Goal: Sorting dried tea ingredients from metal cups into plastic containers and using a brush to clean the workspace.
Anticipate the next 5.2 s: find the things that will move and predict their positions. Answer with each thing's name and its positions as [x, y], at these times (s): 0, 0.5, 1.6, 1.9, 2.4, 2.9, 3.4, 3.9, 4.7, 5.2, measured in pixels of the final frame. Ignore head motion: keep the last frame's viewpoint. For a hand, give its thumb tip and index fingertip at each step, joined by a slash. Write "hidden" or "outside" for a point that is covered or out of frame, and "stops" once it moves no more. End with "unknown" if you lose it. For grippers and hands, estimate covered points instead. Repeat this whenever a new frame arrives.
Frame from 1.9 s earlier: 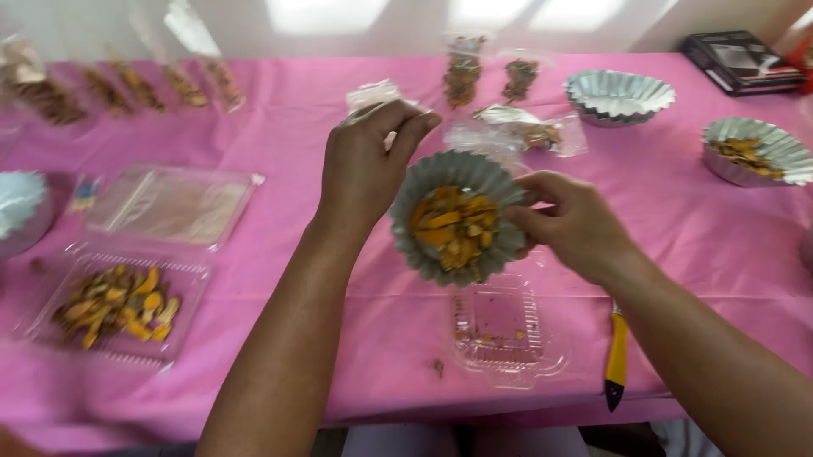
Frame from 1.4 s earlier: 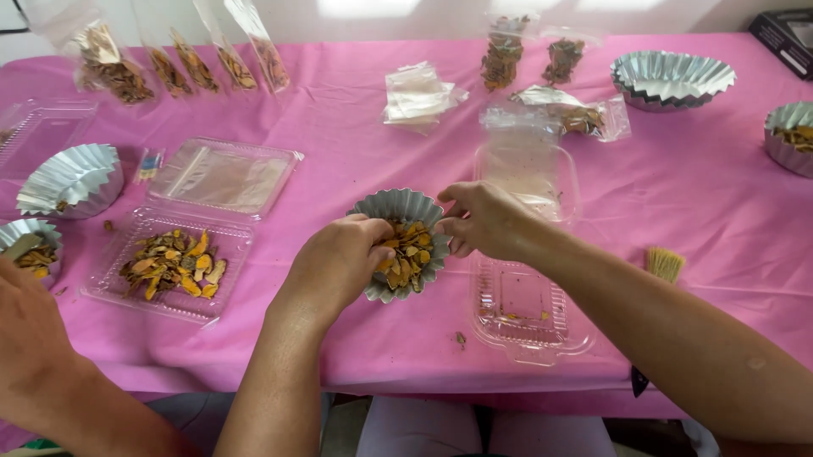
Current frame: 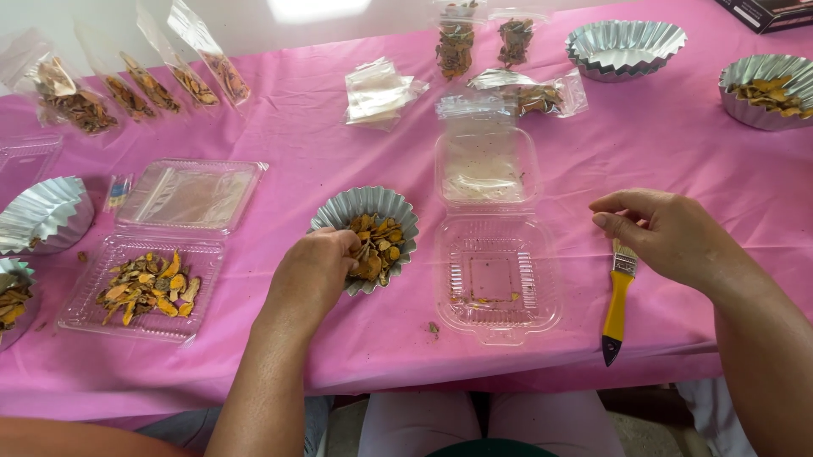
clear clamshell container with plastic bags in its lid: [492, 228] [492, 228] [532, 232] [541, 229] [544, 224] [677, 210] outside outside [574, 252] [508, 232]
left hand: [350, 266]/[355, 253] [446, 345]/[455, 303] [496, 248]/[471, 221] [500, 241]/[475, 210] [489, 238]/[476, 198] [552, 271]/[530, 221] [629, 369]/[633, 313] [673, 409]/[713, 398] [507, 357]/[496, 304] [467, 326]/[453, 284]
right hand: [600, 220]/[592, 213] [503, 213]/[504, 198] [557, 207]/[561, 192] [551, 189]/[586, 148] [551, 171]/[569, 152] [718, 145]/[754, 147] outside unknown

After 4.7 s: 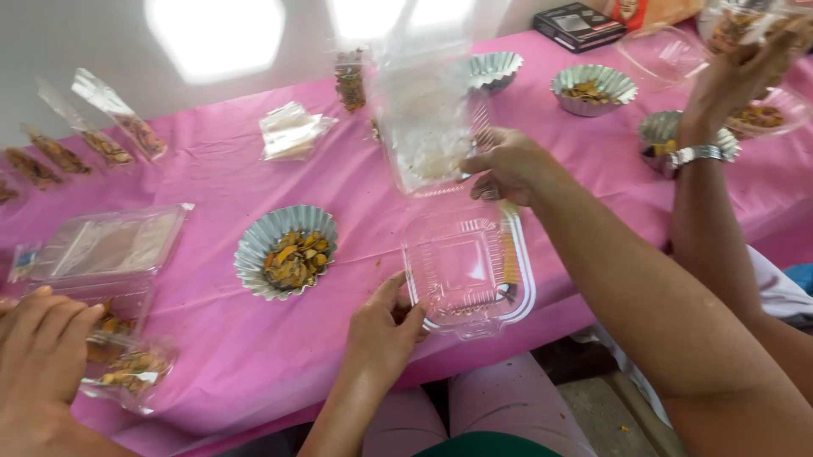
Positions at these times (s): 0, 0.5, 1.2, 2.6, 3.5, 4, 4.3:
clear clamshell container with plastic bags in its lid: [455, 209] [402, 206] stops
yellow-handled brush: [509, 254] [509, 254] [509, 254] [509, 254] [509, 254] [514, 239] [537, 227]
left hand: [421, 305]/[409, 270] [385, 288]/[371, 261] [354, 283]/[324, 249] [289, 256]/[296, 253] [275, 241]/[275, 221] [279, 264]/[283, 250] [293, 270]/[298, 260]
right hand: [461, 169]/[466, 154] [431, 166]/[456, 137] [531, 358]/[529, 340] [476, 260]/[460, 243] [516, 243]/[508, 226] [508, 265]/[509, 244] [556, 255]/[551, 232]

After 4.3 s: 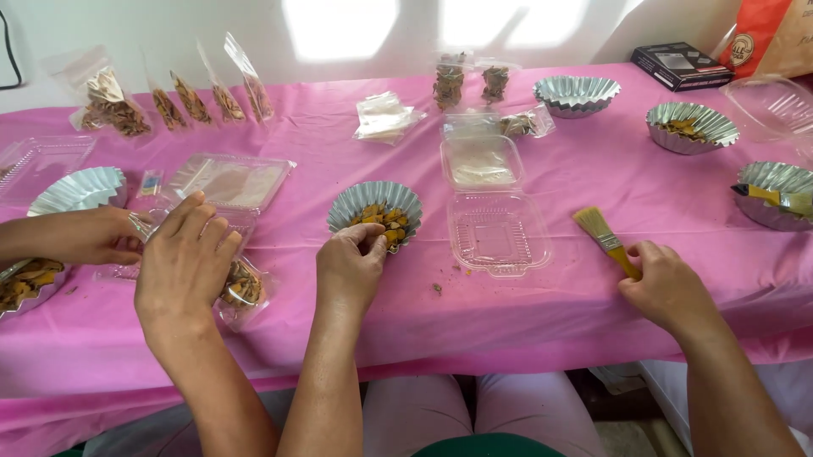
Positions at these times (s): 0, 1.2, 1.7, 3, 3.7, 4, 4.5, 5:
yellow-handled brush: [615, 250] [490, 241] [525, 287] [524, 279] [506, 335] [501, 348] [580, 289] [622, 292]
dried orange slice: [380, 230] [442, 246] [414, 252] [496, 311] [463, 270] [461, 270] [470, 273] [472, 250]
left hand: [381, 239]/[385, 231] [449, 261]/[441, 231] [422, 263]/[416, 235] [498, 322]/[503, 267] [453, 277]/[458, 266] [453, 277]/[457, 267] [461, 275]/[468, 270] [421, 230]/[435, 227]
right hand: [631, 281]/[627, 259] [455, 253]/[450, 253] [542, 306]/[526, 296] [505, 305]/[510, 306] [531, 349]/[502, 302] [527, 352]/[496, 309] [592, 315]/[586, 268] [633, 312]/[629, 265]

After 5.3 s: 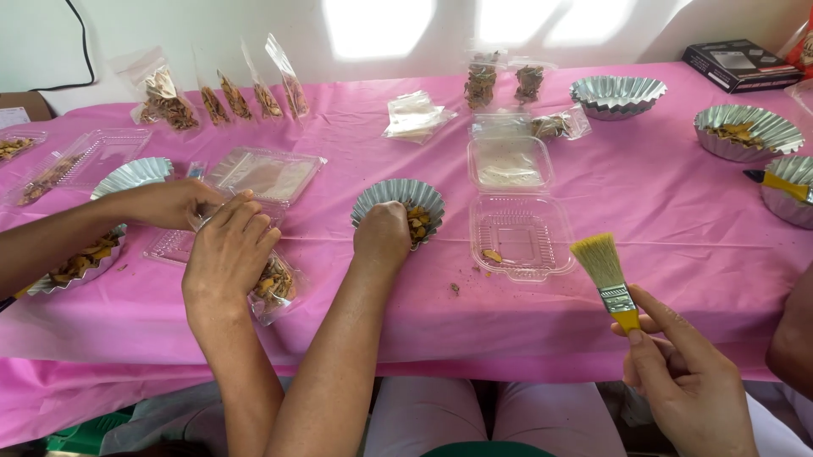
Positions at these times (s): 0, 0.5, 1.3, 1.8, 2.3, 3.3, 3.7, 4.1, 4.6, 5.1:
yellow-handled brush: [624, 312] [616, 316] [527, 322] [539, 313] [545, 305] [635, 321] [625, 318] [621, 320] [611, 322] [503, 300]
small dried slice: hidden hidden [460, 280] [519, 333] [520, 318] [520, 241] [527, 222] stops
left hand: [391, 229]/[399, 229] [392, 227]/[400, 229] [458, 279]/[464, 239] [514, 331]/[537, 292] [516, 323]/[519, 318] [518, 239]/[503, 241] [388, 226]/[390, 219] [385, 225]/[389, 222] [378, 220]/[387, 215] [456, 259]/[460, 234]
right hand: [638, 335]/[637, 286] [629, 336]/[627, 290] [546, 345]/[526, 300] [526, 329]/[530, 315] [526, 324]/[542, 303] [628, 344]/[650, 297] [620, 345]/[636, 299] [616, 347]/[633, 300] [605, 347]/[617, 300] [520, 324]/[503, 279]

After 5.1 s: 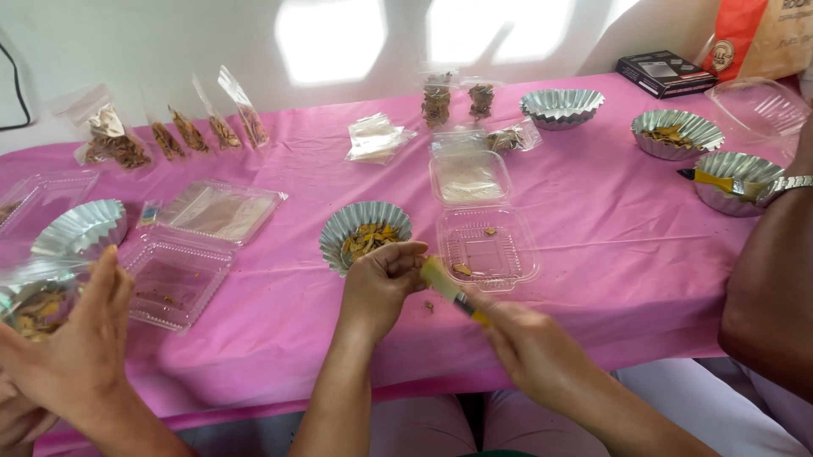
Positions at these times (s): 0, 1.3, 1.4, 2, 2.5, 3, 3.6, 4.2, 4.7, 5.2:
yellow-handled brush: [473, 308] [501, 278] [495, 279] [507, 331] [509, 334] [531, 345] [529, 347] [533, 347] [530, 349] [512, 348]
dried orange-brown slice: [420, 263] [481, 289] [473, 294] [435, 285] [439, 292] [487, 238] [470, 255] stops
left hand: [424, 273]/[426, 248] [462, 297]/[458, 268] [464, 299]/[464, 280] [426, 283]/[428, 282] [432, 292]/[436, 292] [470, 243]/[484, 244] [361, 244]/[366, 242] [363, 242]/[369, 237] [354, 228]/[361, 230] [360, 232]/[349, 207]
right hand: [491, 330]/[470, 288] [490, 296]/[492, 262] [483, 299]/[489, 261] [523, 354]/[501, 311] [521, 356]/[506, 314] [541, 365]/[522, 322] [543, 369]/[524, 326] [544, 368]/[526, 325] [541, 369]/[523, 327] [527, 366]/[507, 327]

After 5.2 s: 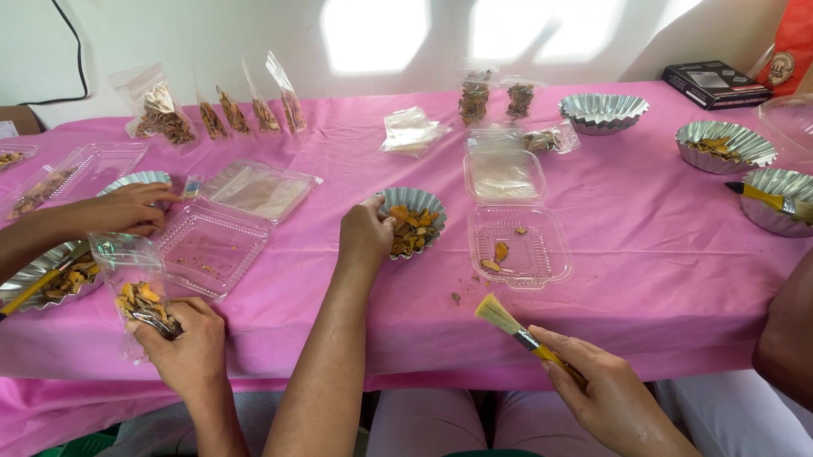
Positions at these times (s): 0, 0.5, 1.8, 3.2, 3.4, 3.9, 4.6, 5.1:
yellow-handled brush: [536, 347] [515, 271] [529, 304] [545, 292] [543, 315] [541, 328] [628, 314] [607, 323]
broad dried orange slice: [386, 216] [470, 247] [481, 253] [507, 296] [494, 292] [492, 293] [504, 244] [504, 237]
left hand: [390, 221]/[381, 195] [451, 258]/[449, 221] [457, 272]/[426, 227] [504, 304]/[502, 283] [491, 294]/[491, 277] [488, 297]/[496, 282] [496, 230]/[492, 232] [394, 226]/[399, 225]
right hand: [550, 366]/[533, 326] [527, 297]/[511, 257] [536, 328]/[526, 281] [542, 315]/[544, 286] [551, 343]/[542, 297] [556, 357]/[541, 308] [636, 342]/[636, 297] [616, 347]/[616, 303]

